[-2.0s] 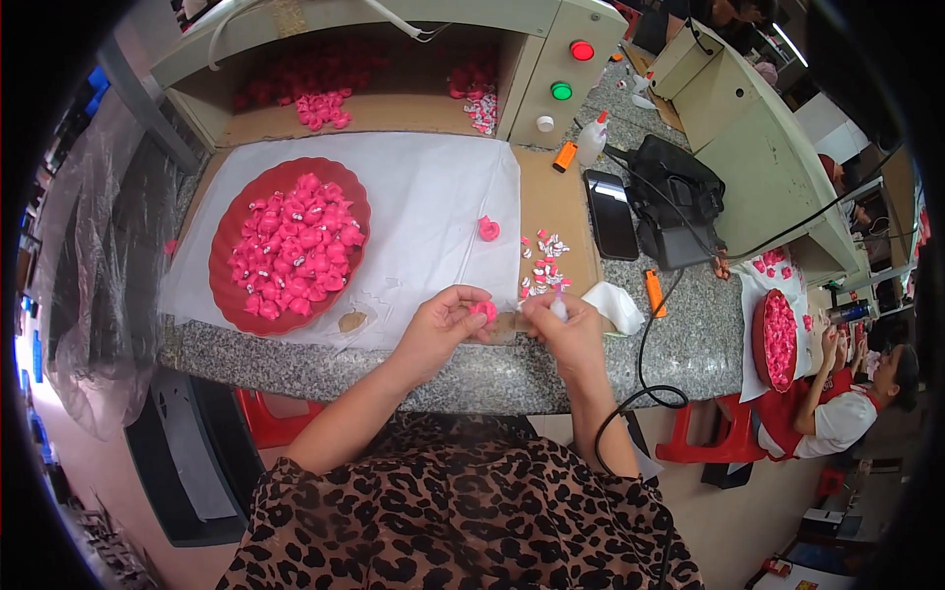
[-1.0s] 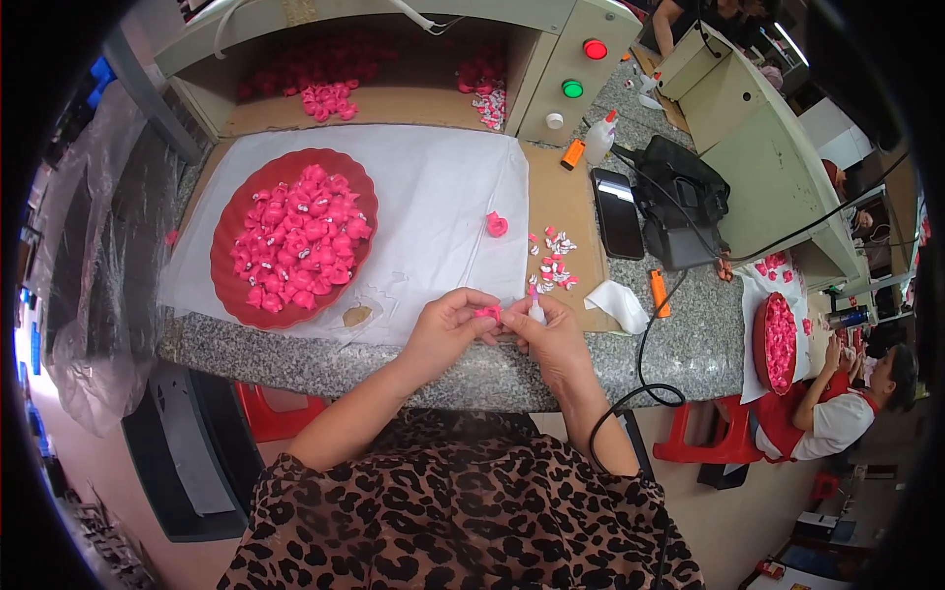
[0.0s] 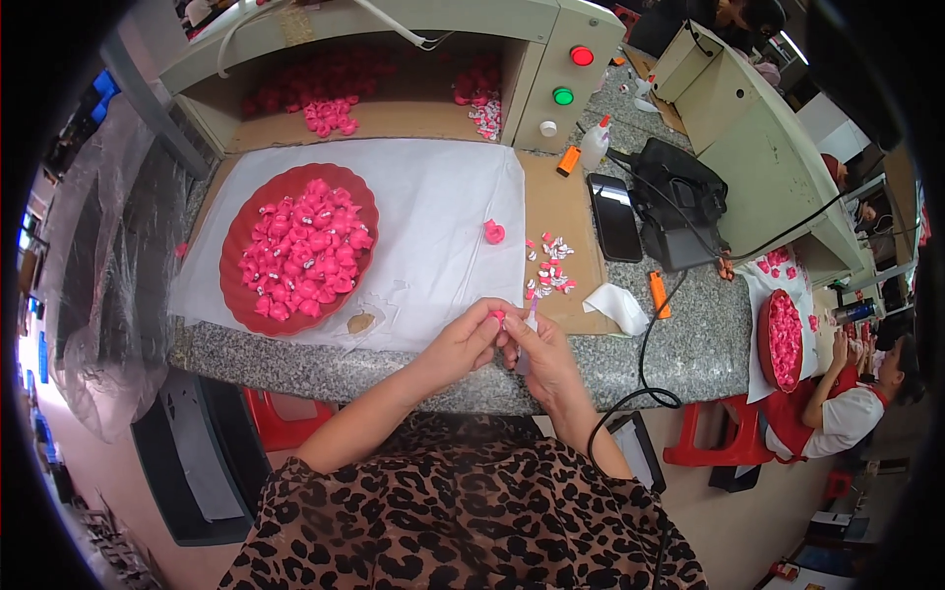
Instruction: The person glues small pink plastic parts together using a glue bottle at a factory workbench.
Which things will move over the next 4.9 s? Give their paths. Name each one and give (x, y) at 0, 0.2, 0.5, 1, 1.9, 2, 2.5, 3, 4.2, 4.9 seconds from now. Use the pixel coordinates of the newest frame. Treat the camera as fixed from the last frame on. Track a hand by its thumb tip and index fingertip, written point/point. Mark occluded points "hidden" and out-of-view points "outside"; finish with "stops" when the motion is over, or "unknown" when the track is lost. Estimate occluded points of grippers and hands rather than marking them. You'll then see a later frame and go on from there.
small glue bottle with needle tip: (529, 327) (530, 329) (529, 329) (530, 329) (538, 350) (538, 344) (554, 320) (557, 302) (548, 322) (554, 316)
round pink plastic part: (496, 316) (498, 317) (497, 317) (499, 319) (356, 244) hidden hidden hidden hidden hidden
round pink plastic part: (493, 232) (493, 232) (493, 232) (493, 232) (493, 232) (493, 232) (512, 251) (476, 288) (479, 296) (477, 295)
left hand: (502, 321)/(522, 317) (504, 326)/(519, 326) (501, 323)/(517, 325) (502, 323)/(516, 324) (391, 273)/(417, 257) (450, 277)/(458, 257) (515, 264)/(513, 256) (487, 307)/(485, 287) stops
right hand: (514, 319)/(505, 322) (513, 320)/(502, 325) (513, 319)/(502, 325) (516, 318)/(504, 325) (530, 316)/(524, 328) (535, 315)/(525, 323) (566, 308)/(549, 296) (566, 303)/(560, 289) (538, 323)/(550, 311) (545, 318)/(555, 307)

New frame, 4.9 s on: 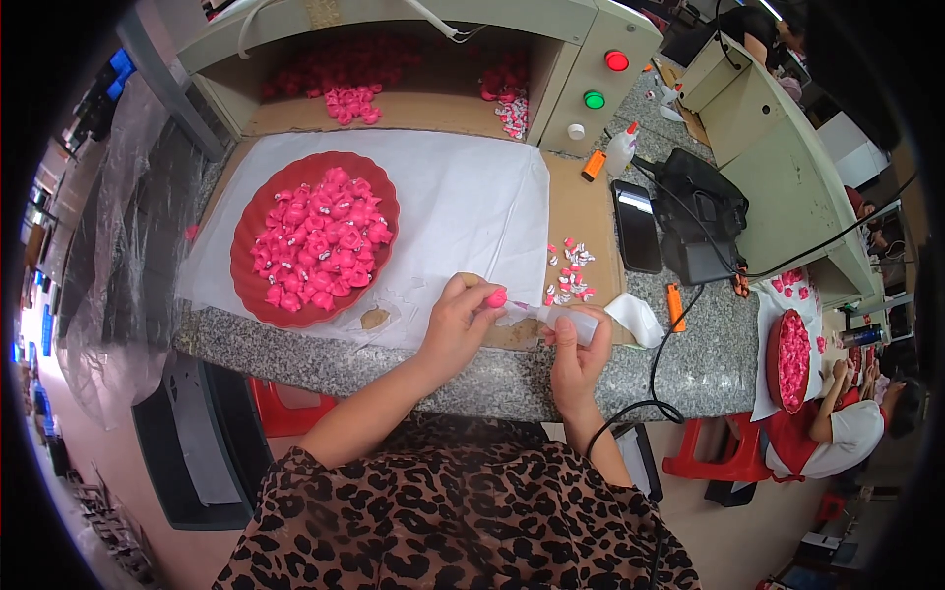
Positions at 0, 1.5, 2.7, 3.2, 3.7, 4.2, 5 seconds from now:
small glue bottle with needle tip: (571, 323) (575, 317) (597, 308) (619, 320) (582, 302) (566, 325) (559, 328)
round pink plastic part: (495, 296) (498, 309) (493, 302) (498, 303) (507, 314) (509, 313) hidden
tiny pink and white piece: hidden hidden hidden hidden (559, 298) (526, 313) (521, 315)
left hand: (501, 314)/(504, 294) (496, 319)/(514, 294) (496, 318)/(499, 300) (509, 320)/(499, 305) (512, 329)/(506, 314) (507, 316)/(511, 303) unknown
right hand: (563, 324)/(573, 314) (564, 319)/(573, 309) (591, 312)/(597, 303) (616, 314)/(612, 300) (569, 304)/(577, 298) (537, 318)/(535, 317) (533, 319)/(530, 322)

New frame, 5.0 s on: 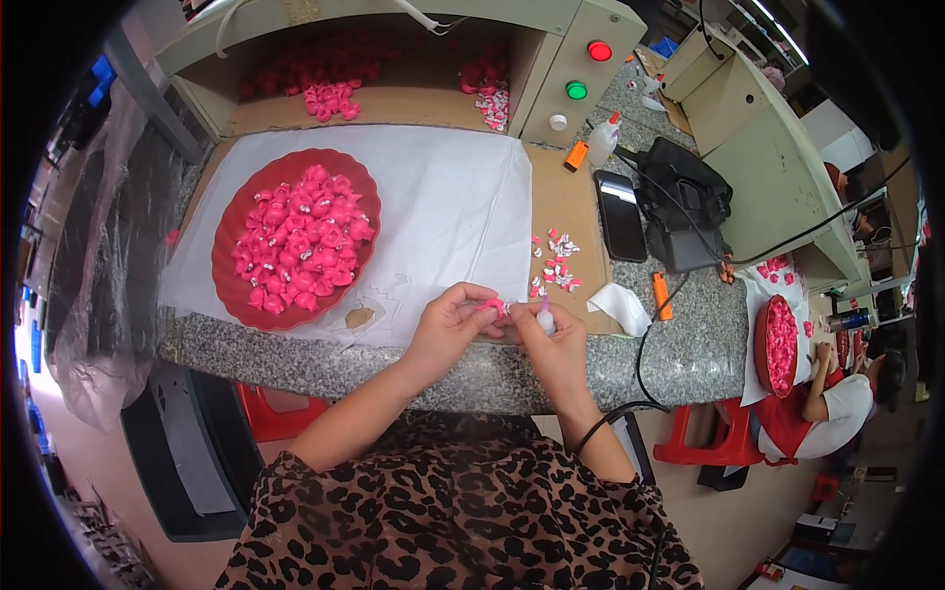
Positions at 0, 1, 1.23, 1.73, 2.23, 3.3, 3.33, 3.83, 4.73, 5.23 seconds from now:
small glue bottle with needle tip: (545, 320) (534, 327) (535, 325) (532, 325) (532, 322) (571, 321) (576, 317) (581, 324) stops
handful of pink plastic parts: (481, 72) (481, 72) (481, 72) (481, 72) (481, 72) (481, 72) (481, 72) (481, 72) (463, 83) (462, 78)
right hand: (518, 311)/(516, 315) (521, 312)/(512, 320) (519, 314)/(510, 319) (517, 314)/(509, 321) (518, 310)/(509, 319) (557, 306)/(558, 315) (562, 304)/(563, 312) (568, 314)/(569, 323) (568, 321)/(568, 334) (569, 320)/(571, 335)

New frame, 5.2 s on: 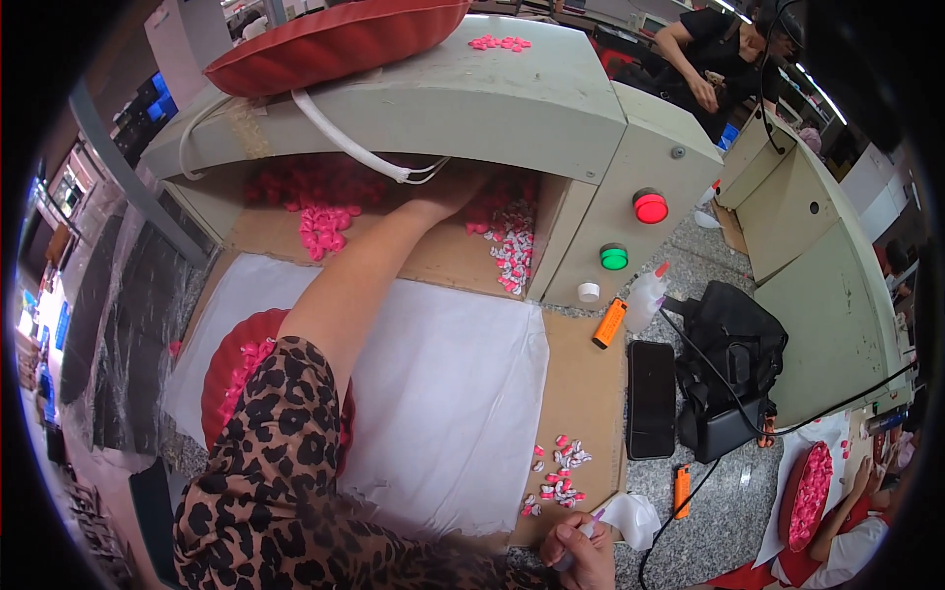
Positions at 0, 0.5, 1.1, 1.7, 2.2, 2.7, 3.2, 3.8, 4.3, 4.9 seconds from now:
small glue bottle with needle tip: (580, 535) (585, 532) (578, 536) (584, 535) (575, 526) (578, 532) (522, 528) (514, 516) (559, 521) (528, 537)
handful of pink plastic parts: (478, 206) (471, 213) (482, 223) (451, 245) (460, 445) (445, 438) stops
round pink plastic part: hidden hidden hidden hidden hidden hidden (446, 483) (471, 514) (458, 492) (456, 497)
left hand: (493, 171)/(481, 148) (495, 168)/(479, 154) (494, 222)/(494, 205) (465, 256)/(466, 254) (469, 488)/(490, 448) (418, 465)/(416, 437) (453, 491)/(446, 474) (474, 526)/(477, 502) (466, 507)/(463, 491) (465, 509)/(462, 495)
right hand: (564, 529)/(563, 545) (563, 531)/(562, 544) (562, 528)/(562, 543) (572, 524)/(571, 532) (592, 501)/(576, 503) (597, 529)/(584, 507) (536, 526)/(530, 511) (530, 513)/(512, 499) (559, 522)/(564, 505) (516, 537)/(533, 526)

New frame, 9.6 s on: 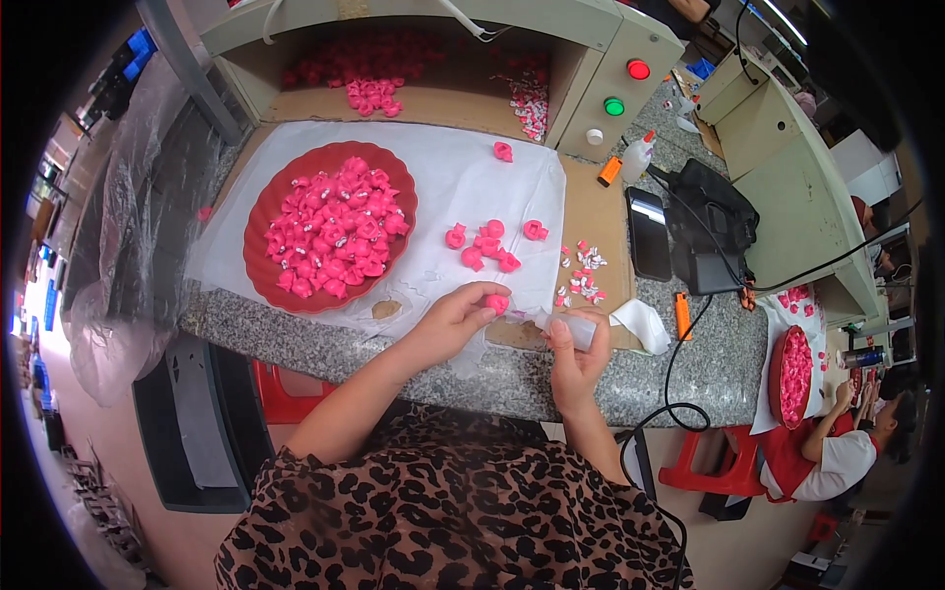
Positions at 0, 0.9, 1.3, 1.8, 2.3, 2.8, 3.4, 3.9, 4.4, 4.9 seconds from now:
small glue bottle with needle tip: (571, 330) (626, 310) (584, 301) (583, 316) (569, 292) (552, 291) (550, 318) (547, 315) (544, 326) (542, 333)
round pink plastic part: (496, 304) (511, 307) (512, 316) (510, 319) (498, 309) (501, 312) (504, 315) (503, 318) (510, 316) (514, 320)
tiny pink and white piece: hidden hidden hidden (529, 297) (529, 297) (526, 293) (513, 316) (509, 316) (514, 316) hidden
left hand: (497, 316)/(508, 298) (510, 323)/(506, 313) (511, 333)/(507, 320) (513, 334)/(511, 309) (499, 323)/(506, 299) (499, 317)/(505, 301) (507, 320)/(509, 306) (507, 323)/(510, 310) (510, 324)/(518, 302) (514, 325)/(530, 324)
right hand: (558, 327)/(569, 318) (611, 315)/(610, 309) (572, 304)/(582, 303) (563, 314)/(564, 315) (550, 290)/(557, 290) (533, 295)/(541, 297) (524, 318)/(525, 319) (522, 312)/(519, 314) (531, 315)/(522, 320) (532, 320)/(522, 327)

